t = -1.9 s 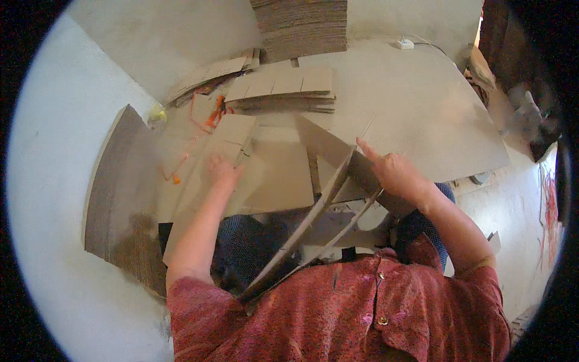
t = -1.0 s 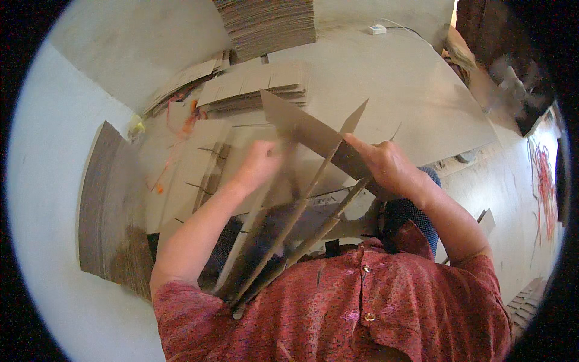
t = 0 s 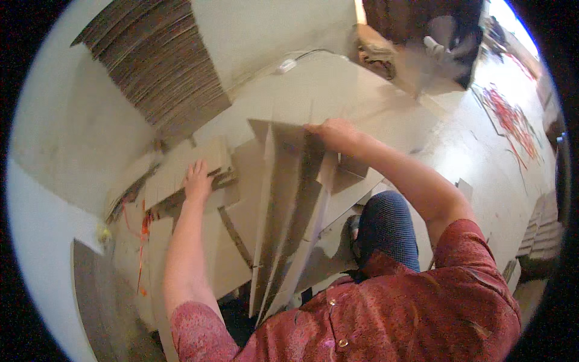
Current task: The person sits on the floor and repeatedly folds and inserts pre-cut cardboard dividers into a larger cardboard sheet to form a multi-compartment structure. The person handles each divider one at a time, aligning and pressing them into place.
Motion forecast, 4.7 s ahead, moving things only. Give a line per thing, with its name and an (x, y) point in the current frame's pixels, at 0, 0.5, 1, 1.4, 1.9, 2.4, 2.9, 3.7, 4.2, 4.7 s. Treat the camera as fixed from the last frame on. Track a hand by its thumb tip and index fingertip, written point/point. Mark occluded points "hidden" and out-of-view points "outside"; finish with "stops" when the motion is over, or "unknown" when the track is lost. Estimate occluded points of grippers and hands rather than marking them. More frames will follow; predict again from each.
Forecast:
interlocked cardboard divider grid: (303, 181) (308, 182) (304, 202) (301, 202) (310, 195) (323, 197) (329, 196) (303, 177) (305, 194) (305, 194)
long slotted cardboard strip: (265, 213) (282, 211) (272, 219) (250, 221) (258, 214) (265, 204) (274, 205) (247, 201) stops
short slotted cardboard strip: (185, 172) (185, 170) (317, 123) (324, 150) (327, 169) (326, 170) (335, 180) (308, 156) (315, 150) (315, 150)
short slotted cardboard strip: hidden hidden (195, 174) (195, 174) (195, 174) (195, 174) (195, 174) (189, 174) (291, 166) (300, 192)
left hand: (209, 178)/(203, 161) (204, 169)/(206, 156) (268, 214)/(263, 210) (237, 226)/(238, 220) (235, 224)/(235, 217) (308, 199)/(295, 182) (288, 173)/(280, 175) (218, 161)/(221, 152) (217, 144)/(212, 138) (240, 171)/(236, 171)
right hand: (320, 136)/(311, 132) (316, 138)/(316, 126) (393, 139)/(386, 133) (388, 162)/(383, 157) (379, 180)/(374, 175) (373, 188)/(369, 185) (377, 193)/(373, 187) (353, 159)/(354, 140) (371, 186)/(364, 179) (359, 214)/(357, 207)

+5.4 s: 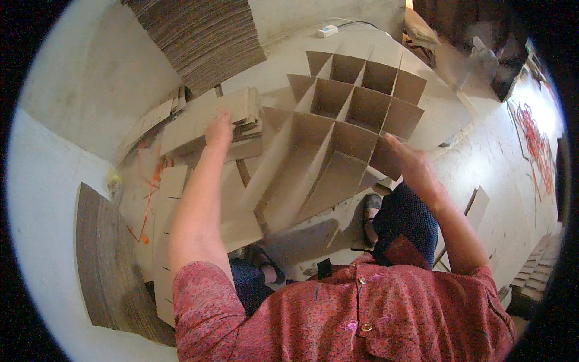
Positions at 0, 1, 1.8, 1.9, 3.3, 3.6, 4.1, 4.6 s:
interlocked cardboard divider grid: (335, 127) (337, 137) (337, 137) (337, 137) (424, 165) (543, 199) (484, 253) (472, 247)
short slotted cardboard strip: (327, 138) hidden (341, 128) (341, 128) hidden hidden hidden hidden
short slotted cardboard strip: (206, 119) (287, 192) (300, 180) (302, 179) hidden hidden hidden hidden
left hand: (232, 127)/(227, 111) (237, 103)/(224, 90) (244, 121)/(246, 115) (245, 122)/(246, 116) (333, 191)/(328, 167) (302, 192)/(301, 181) (296, 188)/(295, 179) (293, 186)/(290, 179)
right hand: (402, 157)/(388, 135) (404, 156)/(399, 144) (388, 193)/(384, 190) (387, 193)/(383, 190) (382, 176)/(381, 152) (510, 198)/(525, 178) (465, 267)/(472, 260) (452, 261)/(456, 261)

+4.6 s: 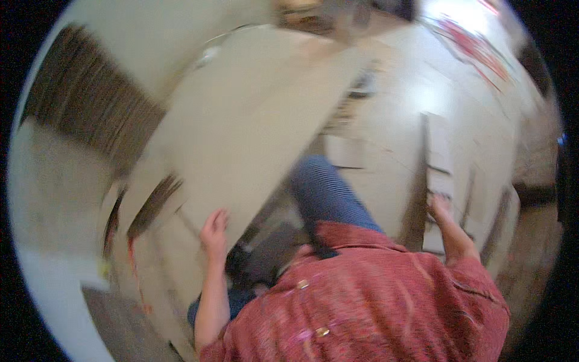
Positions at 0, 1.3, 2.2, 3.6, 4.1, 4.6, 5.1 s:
short slotted cardboard strip: (145, 195) (222, 186) (235, 201) stops
left hand: (220, 215)/(218, 210) (235, 226)/(236, 213) (164, 278)/(161, 277) stops
right hand: (429, 201)/(434, 198) (266, 200)/(265, 199) (269, 206)/(277, 206) (267, 207)/(273, 209) (267, 208)/(278, 210) (268, 207)/(273, 207) (268, 208)/(283, 208)

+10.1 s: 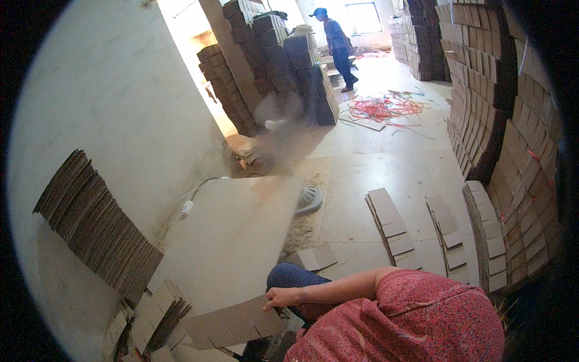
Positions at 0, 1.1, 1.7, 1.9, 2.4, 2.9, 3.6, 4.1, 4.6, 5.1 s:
short slotted cardboard strip: (235, 324) (234, 323) (233, 304) (227, 305) (211, 319) (188, 309) (217, 326) (215, 317) (209, 205) (210, 105)
long slotted cardboard strip: outside outside outside outside outside outside (236, 352) (244, 355) (239, 303) (183, 202)
left hand: outside outside outside outside outside (217, 331)/(217, 331) outside outside outside outside
right hand: (264, 309)/(273, 307) (265, 306)/(267, 308) (277, 294)/(279, 297) (273, 296)/(271, 297) (265, 302)/(262, 302) (239, 297)/(241, 297) (230, 316)/(222, 304) (230, 315)/(236, 312) (229, 217)/(230, 215) (219, 110)/(222, 109)

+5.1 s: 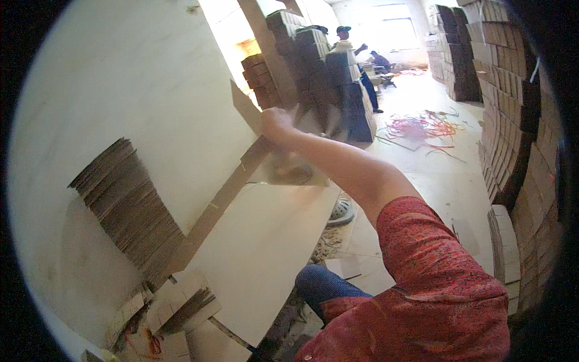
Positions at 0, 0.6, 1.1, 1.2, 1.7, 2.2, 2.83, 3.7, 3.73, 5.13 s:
short slotted cardboard strip: (258, 118) (270, 111) (272, 107) (270, 104) (269, 103) (275, 107) (267, 111) (264, 116) (265, 116) (266, 103)
long slotted cardboard strip: (222, 201) (234, 197) (237, 195) (230, 193) (232, 191) (239, 195) (234, 201) (231, 205) (231, 205) (228, 187)
right hand: (266, 123)/(268, 122) (276, 113)/(278, 113) (280, 106)/(279, 106) (279, 105)/(279, 105) (279, 102)/(280, 103) (279, 108)/(279, 108) (274, 116)/(275, 113) (273, 118)/(274, 117) (273, 117)/(275, 116) (271, 108)/(273, 106)

